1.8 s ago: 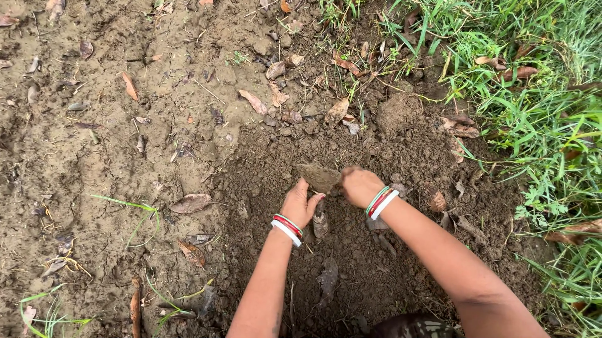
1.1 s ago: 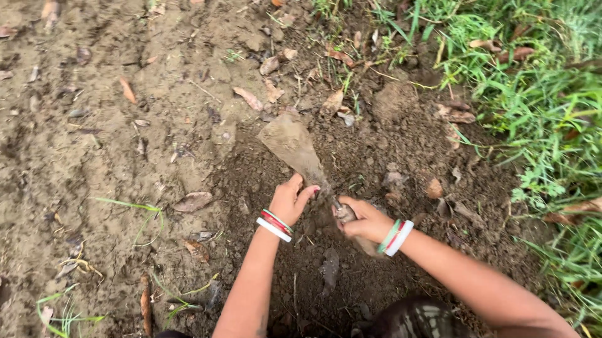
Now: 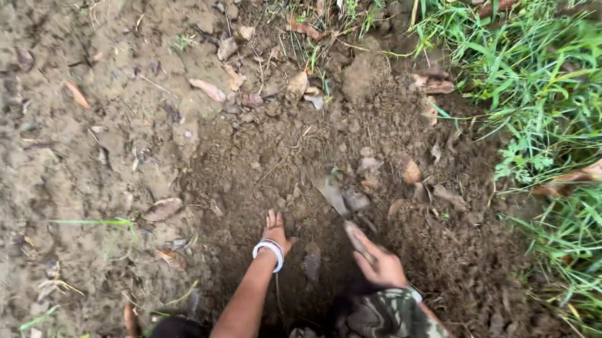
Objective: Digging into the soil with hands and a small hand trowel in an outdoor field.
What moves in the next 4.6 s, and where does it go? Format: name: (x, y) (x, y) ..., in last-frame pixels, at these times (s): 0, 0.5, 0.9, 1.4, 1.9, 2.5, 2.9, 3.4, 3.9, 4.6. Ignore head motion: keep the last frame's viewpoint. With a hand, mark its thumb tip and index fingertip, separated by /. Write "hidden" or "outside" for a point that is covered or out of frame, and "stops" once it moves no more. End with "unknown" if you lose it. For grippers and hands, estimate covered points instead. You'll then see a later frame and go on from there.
hand trowel with wooden handle: (344, 218) (334, 213) (324, 211) (333, 240) (295, 209) (275, 202) (267, 245) (256, 186) (239, 234) (227, 197)
left hand: (295, 242)/(277, 214) (293, 196)/(284, 188) (285, 203)/(276, 199) (263, 193)/(257, 190) (225, 185)/(218, 176) (250, 185)/(219, 168) (241, 179)/(215, 168) (264, 166)/(242, 145) (203, 170)/(189, 167) (227, 233)/(214, 209)
right hand: (357, 256)/(359, 235) (363, 251)/(359, 232) (334, 243)/(337, 222) (352, 272)/(343, 258) (309, 241)/(303, 218) (287, 240)/(282, 217) (270, 280)/(266, 261) (261, 226)/(265, 203) (251, 282)/(241, 259) (240, 235)/(236, 215)

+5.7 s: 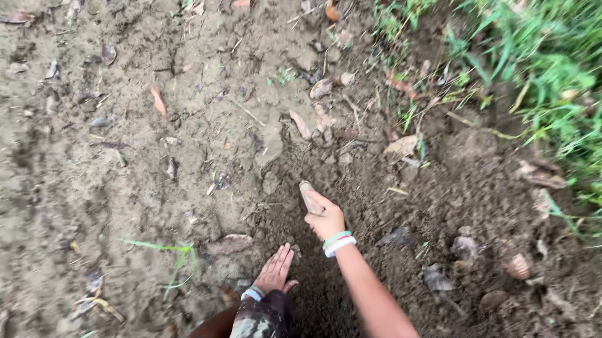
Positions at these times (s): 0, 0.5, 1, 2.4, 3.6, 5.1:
hand trowel with wooden handle: (301, 183) (304, 240) (312, 275) (282, 242) (299, 217) (342, 250)
left hand: (297, 279)/(291, 247) (269, 216)/(241, 199) (236, 208)/(205, 204) (273, 206)/(241, 186) (295, 195)/(261, 168) (347, 218)/(326, 197)
right hand: (308, 216)/(312, 192) (329, 283)/(312, 250) (342, 321)/(323, 287) (302, 285)/(287, 262) (303, 260)/(307, 220) (349, 285)/(353, 245)

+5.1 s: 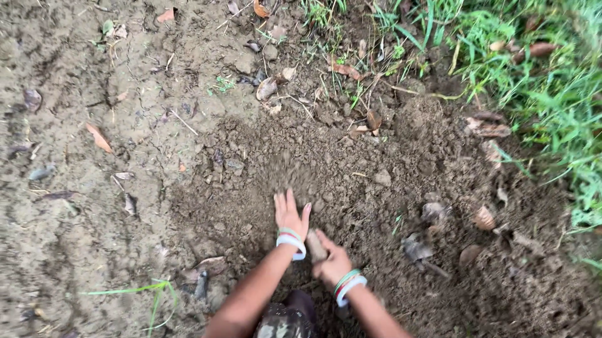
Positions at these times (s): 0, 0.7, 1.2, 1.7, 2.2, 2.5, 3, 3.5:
hand trowel with wooden handle: (310, 237) (388, 265) (354, 251) (435, 212) (404, 248) (391, 263) (461, 228) (431, 251)
left hand: (309, 205)/(286, 189) (334, 189)/(314, 177) (361, 215)/(328, 194) (443, 175)/(410, 139) (375, 216)/(345, 200) (392, 209)/(357, 192) (450, 158)/(411, 139) (363, 186)/(342, 179)
right hand: (321, 269)/(319, 229) (440, 308)/(422, 275) (360, 283)/(362, 247) (441, 260)/(440, 223) unknown

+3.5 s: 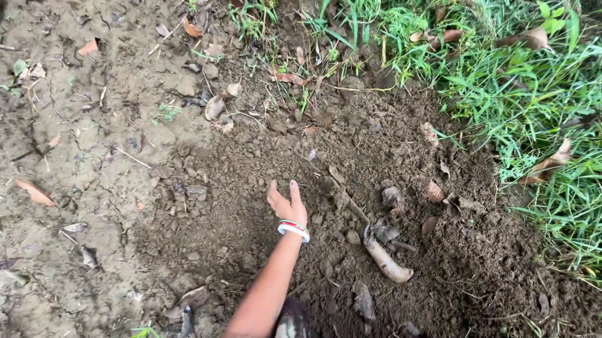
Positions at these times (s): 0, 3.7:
hand trowel with wooden handle: (365, 228) (346, 229)
left hand: (293, 184)/(272, 182) (266, 207)/(248, 202)
right hand: (410, 337)/(386, 310) (364, 277)/(351, 260)

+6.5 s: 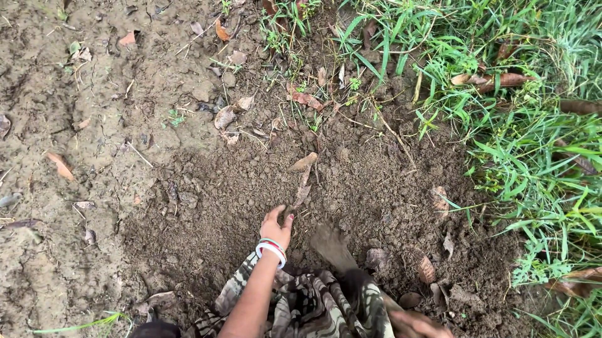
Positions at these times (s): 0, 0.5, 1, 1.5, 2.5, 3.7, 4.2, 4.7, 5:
hand trowel with wooden handle: (356, 274) (365, 253) (307, 241) (300, 244) (294, 236) (213, 239) (191, 219) (188, 253) (216, 238)
round clod of soil: hidden hidden hidden hidden hidden hidden hidden (123, 211) (157, 215)
left hand: (291, 217)/(284, 206) (268, 197)/(260, 184) (213, 231)/(200, 216) (140, 239)/(134, 232) (138, 235)/(136, 230) (189, 225)/(184, 226) (120, 224)/(112, 224) (130, 210)/(99, 210) (183, 225)/(158, 219)
right hand: outside/(397, 322) (408, 309)/(399, 283) (326, 276)/(316, 263) (321, 280)/(318, 258) (311, 275)/(302, 254) (235, 269)/(227, 249) (209, 249)/(197, 226) (207, 279)/(192, 263) (259, 256)/(240, 256)

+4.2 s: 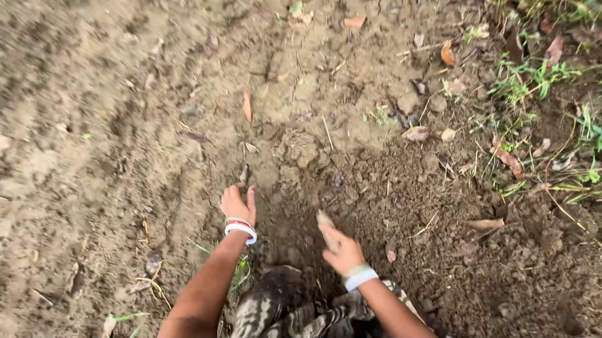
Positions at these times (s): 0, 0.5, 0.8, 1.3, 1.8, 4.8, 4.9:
hand trowel with wooden handle: (320, 216) (302, 246) (352, 250) (356, 254) (331, 274) stops
round clod of soil: hidden (260, 178) (286, 195) stops
left hand: (253, 190)/(245, 186) (268, 182)/(242, 170) (306, 217)/(285, 200) (274, 167)/(273, 174) (342, 187)/(329, 166) (328, 235)/(318, 233) (385, 230)/(367, 227)
right hand: (327, 253)/(323, 226) (313, 280)/(304, 257) (394, 291)/(370, 279) (389, 312)/(386, 264) (339, 211)/(339, 177) (481, 204)/(477, 189) (475, 220)/(469, 200)

